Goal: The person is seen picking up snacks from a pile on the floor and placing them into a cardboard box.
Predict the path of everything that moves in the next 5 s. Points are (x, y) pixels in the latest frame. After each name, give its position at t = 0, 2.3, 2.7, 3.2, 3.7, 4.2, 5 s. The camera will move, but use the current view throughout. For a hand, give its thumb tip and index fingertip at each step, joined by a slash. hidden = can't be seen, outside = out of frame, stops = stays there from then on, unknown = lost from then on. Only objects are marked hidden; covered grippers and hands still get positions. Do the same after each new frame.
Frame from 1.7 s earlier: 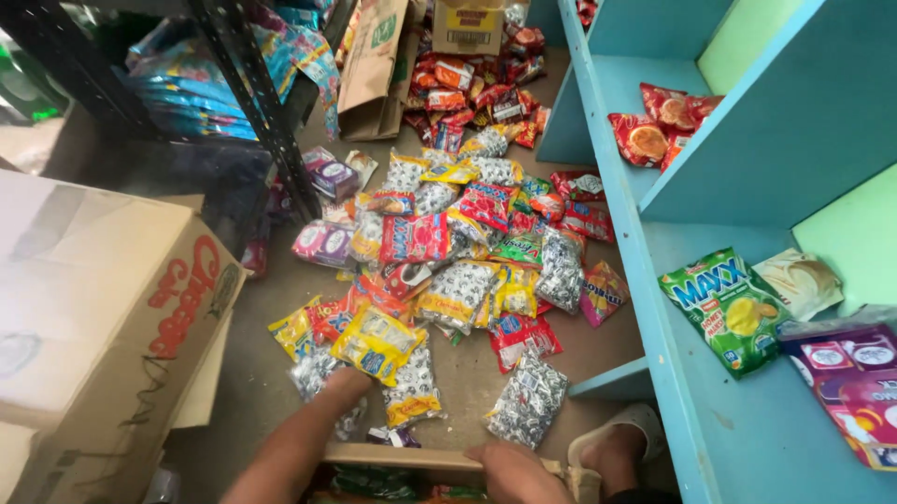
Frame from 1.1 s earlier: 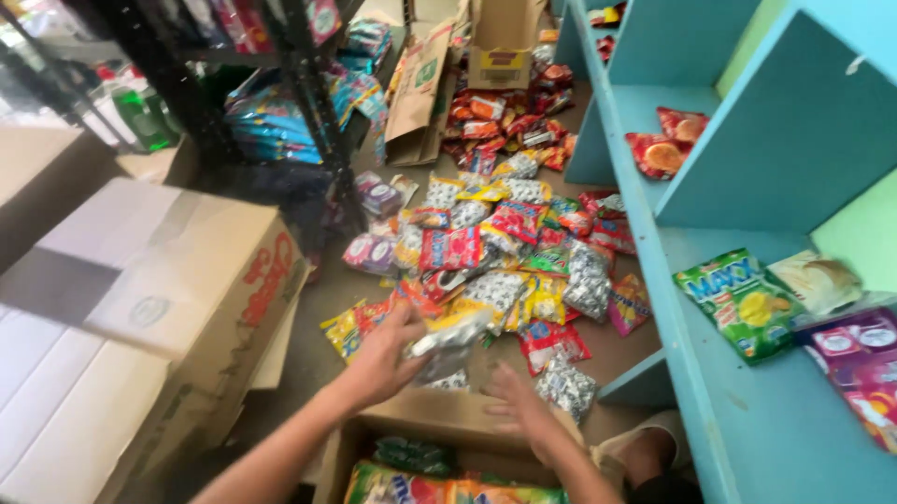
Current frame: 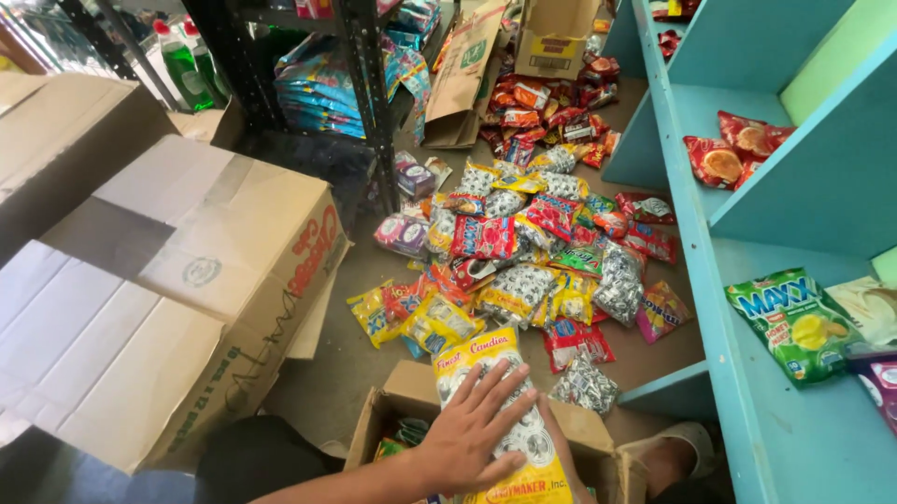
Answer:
yellow-edged Finest Candies bag: (502, 417) hidden hidden (616, 412) (614, 443) (505, 472) (506, 496)
yellow-edged Finest Candies bag: hidden (464, 390) (512, 322) (484, 486) (497, 473) (453, 447) (453, 457)
left hand: (523, 457)/(532, 391) (480, 374)/(481, 369) (514, 329)/(515, 303) (466, 451)/(497, 451) (452, 435)/(501, 435) (460, 447)/(500, 442) (472, 466)/(492, 460)

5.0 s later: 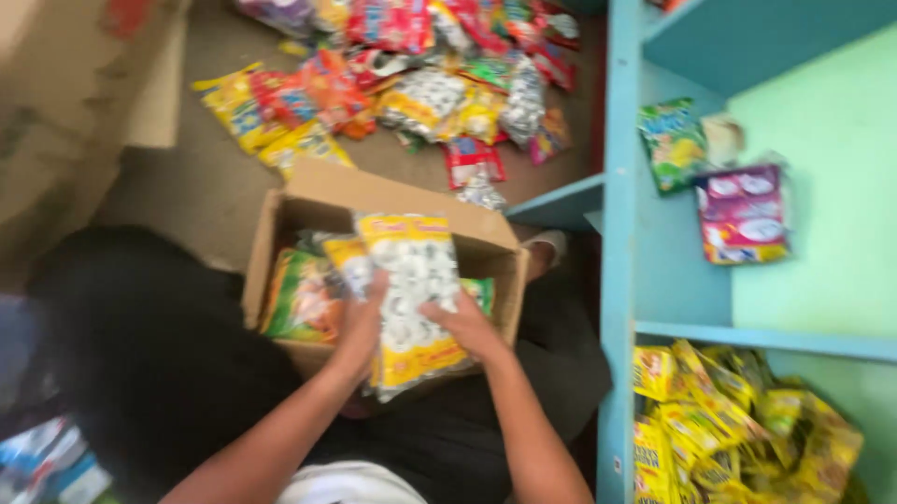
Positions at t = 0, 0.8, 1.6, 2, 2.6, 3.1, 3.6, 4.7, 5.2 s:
yellow-edged Finest Candies bag: (412, 300) (474, 332) (615, 271) (822, 85) (699, 112) stops
yellow-edged Finest Candies bag: (350, 269) (423, 320) (563, 233) (745, 74) (650, 85) stops
green Maxx candy bag: (673, 143) (673, 143) (673, 143) (673, 143) (661, 138) (661, 139) (645, 137) (368, 296) (386, 309)
left hand: (379, 275)/(396, 269) (458, 322)/(441, 287) (451, 322)/(440, 279) (404, 338)/(402, 297) (405, 340)/(402, 314) (409, 343)/(405, 319) (431, 300)/(428, 271) (375, 266)/(408, 262) (385, 284)/(421, 294)
right hand: (423, 307)/(424, 280) (474, 306)/(443, 300) (670, 261)/(634, 220) (848, 84)/(804, 44) (670, 157)/(680, 163) (664, 176)/(674, 172) (676, 171)/(673, 170) (377, 288)/(392, 227) (409, 250)/(422, 215)

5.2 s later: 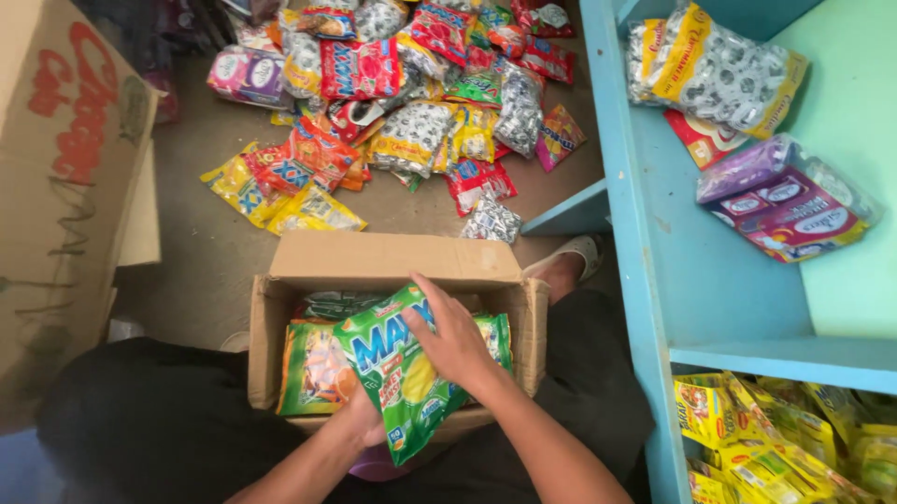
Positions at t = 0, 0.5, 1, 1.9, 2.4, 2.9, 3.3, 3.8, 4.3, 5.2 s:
green Maxx candy bag: (404, 370) (435, 375) (471, 349) (160, 20) (142, 47) (126, 70) (143, 72) (111, 63) (149, 75) hidden
green Maxx candy bag: hidden hidden hidden (482, 12) (482, 12) (482, 12) (482, 12) (468, 24) (474, 32) (442, 72)
left hand: (397, 345)/(438, 347) (389, 343)/(449, 353) (436, 375)/(454, 349) (177, 0)/outside unknown
right hand: (407, 316)/(417, 274) (452, 309)/(458, 275) (519, 344)/(506, 324) (490, 92)/(479, 92) (479, 71)/(478, 66) (459, 92)/(468, 69) (469, 77)/(473, 71) (478, 64)/(482, 63) (492, 77)/(493, 76) (452, 143)/(465, 148)

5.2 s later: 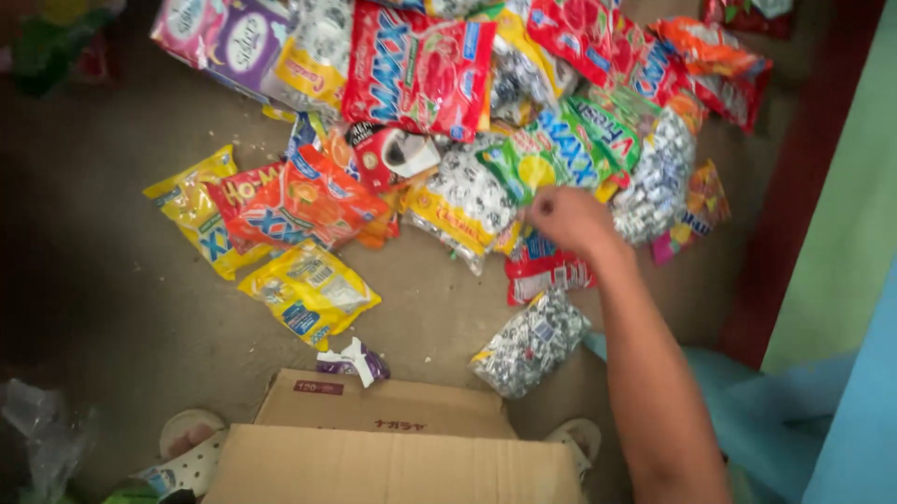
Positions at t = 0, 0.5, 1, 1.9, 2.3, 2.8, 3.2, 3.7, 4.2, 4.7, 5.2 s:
green Maxx candy bag: hidden hidden hidden outside outside outside outside outside (441, 458) (433, 472) (449, 481)
green Maxx candy bag: (549, 157) (568, 157) (615, 251) outside outside outside outside outside (442, 452) (436, 461) (454, 463)
right hand: (524, 214)/(541, 216) (575, 163)/(580, 164) (626, 256)/(638, 221) outside outside outside outside outside (461, 470)/(452, 424) outside/(457, 439) outside/(448, 465)

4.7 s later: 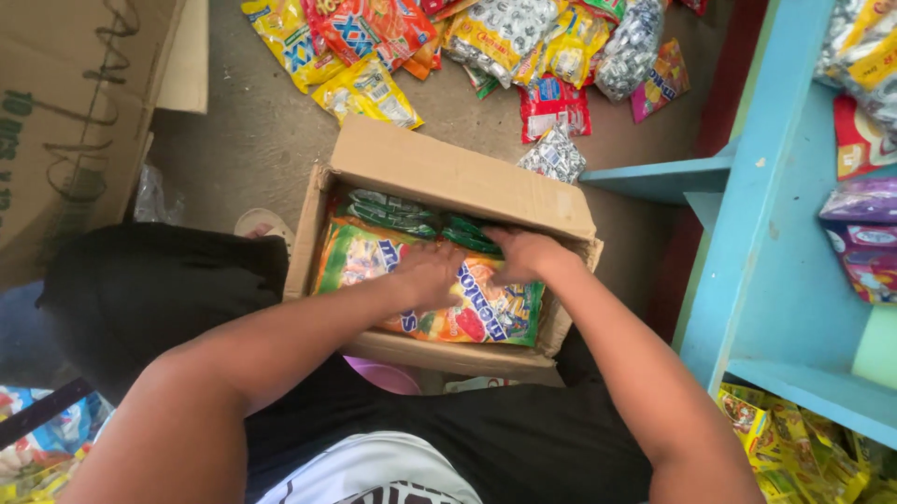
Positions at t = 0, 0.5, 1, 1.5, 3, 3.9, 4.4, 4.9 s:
green Maxx candy bag: (469, 238) (487, 246) stops
green Maxx candy bag: (472, 227) (491, 235) stops
small open Nagaraya cardboard box: (442, 252) (442, 252) (442, 252) (442, 252) (442, 252) (439, 281) (437, 281) (464, 275)
left hand: (457, 305)/(460, 255) (450, 302)/(446, 254) (452, 297)/(447, 252) (460, 280)/(447, 246) (454, 282)/(442, 253) (437, 206)/(430, 196) (441, 183)/(432, 169) (474, 191)/(467, 163)
right hand: (493, 288)/(486, 227) (500, 327)/(476, 257) (513, 264)/(508, 230) (716, 175)/(804, 128) (719, 178)/(735, 158) (712, 181)/(727, 167) stops

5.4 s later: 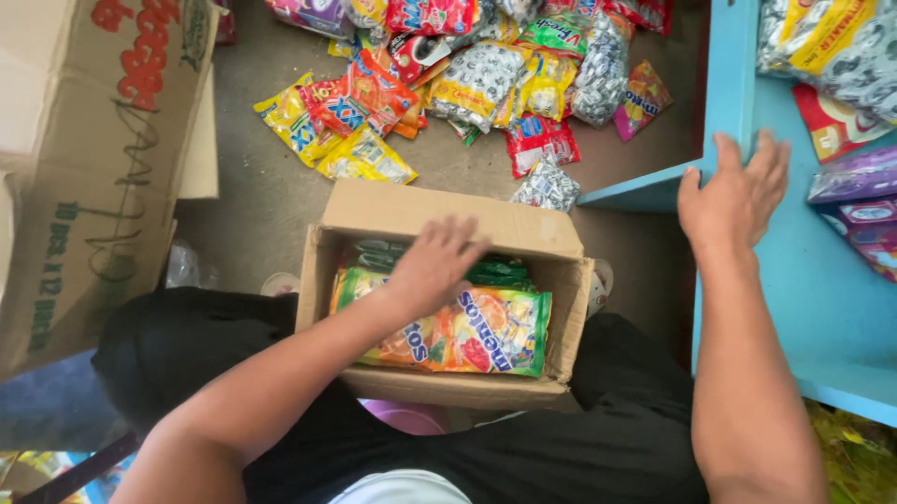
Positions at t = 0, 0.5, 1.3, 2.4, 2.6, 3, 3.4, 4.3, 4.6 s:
small open Nagaraya cardboard box: (446, 297) (436, 289) (426, 268) (426, 239) (422, 240) (423, 254) (425, 251) (416, 231) (414, 233)
yellow-edged Finest Candies bags: (476, 81) (476, 81) (477, 129) (467, 128) stops
red coffee sachet: (418, 55) (418, 55) (418, 55) (418, 55) (418, 55) (418, 55) (418, 55) (391, 118) (381, 101)
yellow Maxx candy bag: (544, 84) (544, 84) (544, 84) (513, 124) (509, 127) (512, 95) (503, 87) (499, 77) (499, 77)
left hand: (467, 289)/(491, 241) (431, 242)/(443, 219) (422, 273)/(433, 243) (442, 206)/(428, 206) (438, 208)/(428, 203) (429, 221)/(441, 196) (428, 225)/(440, 199) stops
right hand: (693, 174)/(714, 145) (507, 119)/(525, 100) (500, 175)/(511, 145) (511, 140)/(536, 111) (506, 148)/(531, 114) (503, 161)/(540, 118) (498, 140)/(518, 116) (411, 149)/(411, 143) (401, 149)/(398, 119)

